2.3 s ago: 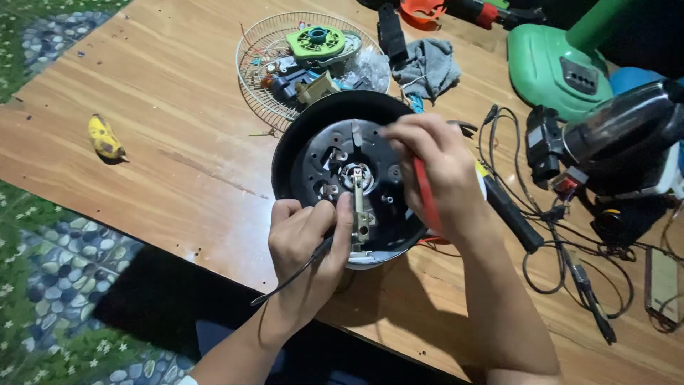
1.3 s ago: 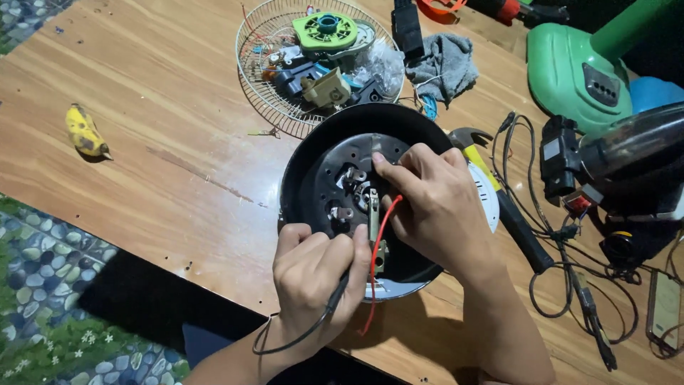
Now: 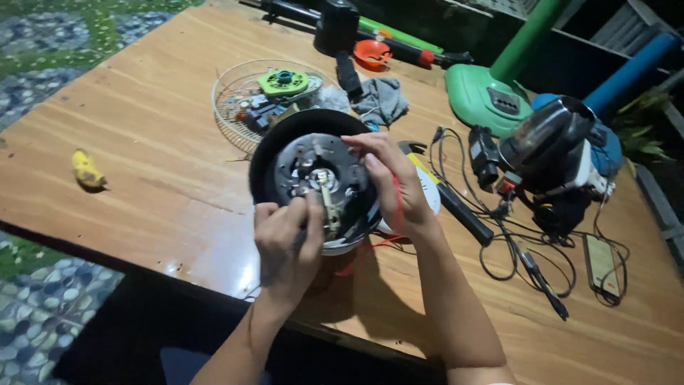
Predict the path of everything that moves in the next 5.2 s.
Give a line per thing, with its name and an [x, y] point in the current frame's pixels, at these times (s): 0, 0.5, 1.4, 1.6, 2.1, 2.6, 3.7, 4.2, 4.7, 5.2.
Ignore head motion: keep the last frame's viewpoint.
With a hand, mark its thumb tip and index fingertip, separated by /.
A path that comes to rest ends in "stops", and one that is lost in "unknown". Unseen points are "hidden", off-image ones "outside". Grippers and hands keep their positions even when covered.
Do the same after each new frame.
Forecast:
red multimeter probe: [394, 184] [363, 198] stops
black multimeter probe: [292, 244] [290, 240] [286, 239] [283, 238] [284, 236] [285, 236] [281, 238] [284, 240] [277, 237] [286, 232]
left hand: [319, 202]/[321, 214] [307, 196]/[307, 226] [309, 198]/[305, 232] [307, 200]/[304, 233] [308, 198]/[304, 231] [309, 198]/[305, 231] [304, 200]/[302, 232] [300, 198]/[300, 231] [299, 198]/[300, 227] [309, 193]/[299, 226]
right hand: [372, 156]/[342, 136] [350, 202]/[342, 197] [356, 198]/[349, 202] [355, 200]/[346, 203] [356, 201]/[347, 202] [355, 201]/[347, 203] [353, 204]/[344, 203] [354, 199]/[347, 201] [356, 194]/[355, 197] [352, 198]/[354, 201]

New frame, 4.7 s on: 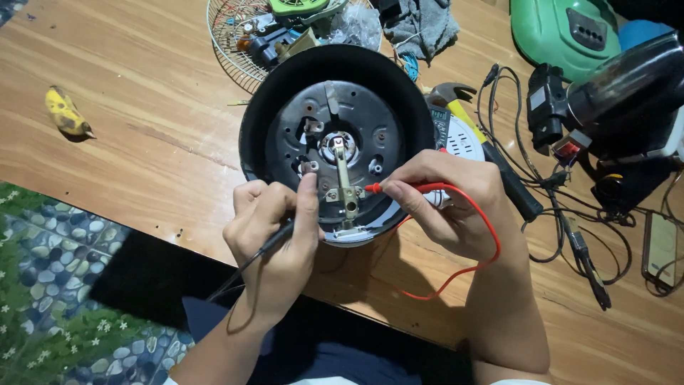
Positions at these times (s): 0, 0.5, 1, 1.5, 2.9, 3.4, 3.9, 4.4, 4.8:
red multimeter probe: [400, 188] [395, 190] [394, 191] [394, 190] [393, 191] [394, 191] [393, 191] [416, 172] [396, 191]
black multimeter probe: [283, 232] [294, 226] [295, 224] [298, 225] [298, 225] [298, 224] [297, 225] [281, 229] [293, 225]
left hand: [313, 182]/[312, 219] [327, 175]/[311, 218] [328, 176]/[314, 216] [327, 174]/[320, 210] [322, 171]/[318, 210] [322, 174]/[317, 208] [322, 174]/[317, 208] [313, 174]/[308, 213] [325, 176]/[322, 199]
right hand: [391, 186]/[388, 186] [384, 188]/[385, 190] [385, 190]/[385, 192] [384, 187]/[386, 193] [383, 189]/[380, 191] [383, 190]/[381, 191] [383, 190]/[382, 192] [405, 166]/[405, 174] [386, 189]/[384, 189]

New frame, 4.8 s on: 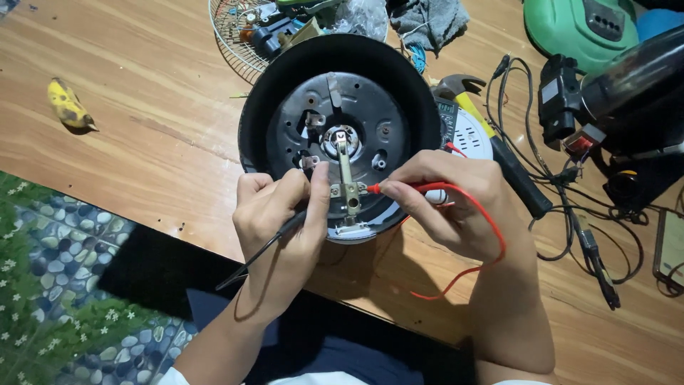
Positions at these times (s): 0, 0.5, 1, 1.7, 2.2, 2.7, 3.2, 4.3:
left hand: [327, 172]/[323, 195] [332, 172]/[319, 212] [329, 174]/[319, 211] [330, 171]/[318, 209] [330, 171]/[321, 209] [329, 172]/[320, 208] [327, 174]/[327, 193] [328, 174]/[318, 208]

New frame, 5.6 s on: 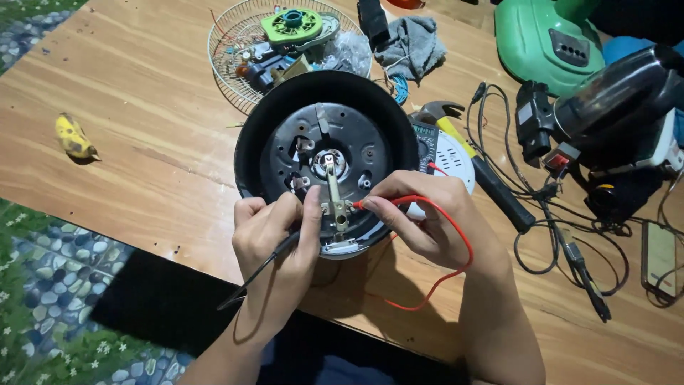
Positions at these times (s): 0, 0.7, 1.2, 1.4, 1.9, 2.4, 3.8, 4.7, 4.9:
black rice cooker body: [326, 163] [328, 162] [322, 159] [323, 159] [320, 155] [320, 151] [328, 146] stops
black multimeter probe: [287, 242] [286, 238] [281, 239] [284, 238] [279, 250] [275, 244] [281, 237] [283, 228] [283, 228]
left hand: [318, 194]/[311, 219] [316, 188]/[308, 225] [310, 189]/[300, 229] [314, 187]/[307, 229] [316, 193]/[302, 237] [312, 188]/[297, 234] [329, 191]/[307, 235] [326, 179]/[310, 220] [324, 179]/[309, 222]
right hand: [370, 204]/[370, 202] [373, 201]/[370, 201] [367, 200]/[369, 202] [373, 201]/[365, 201] [366, 200]/[361, 202] [368, 204]/[360, 204] [379, 193]/[372, 197] stops

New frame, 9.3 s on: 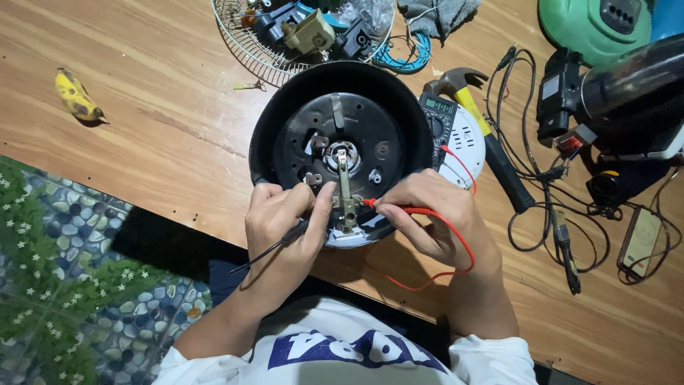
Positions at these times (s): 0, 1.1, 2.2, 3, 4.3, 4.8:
black multimeter probe: [296, 230] [283, 233] [294, 234] stops

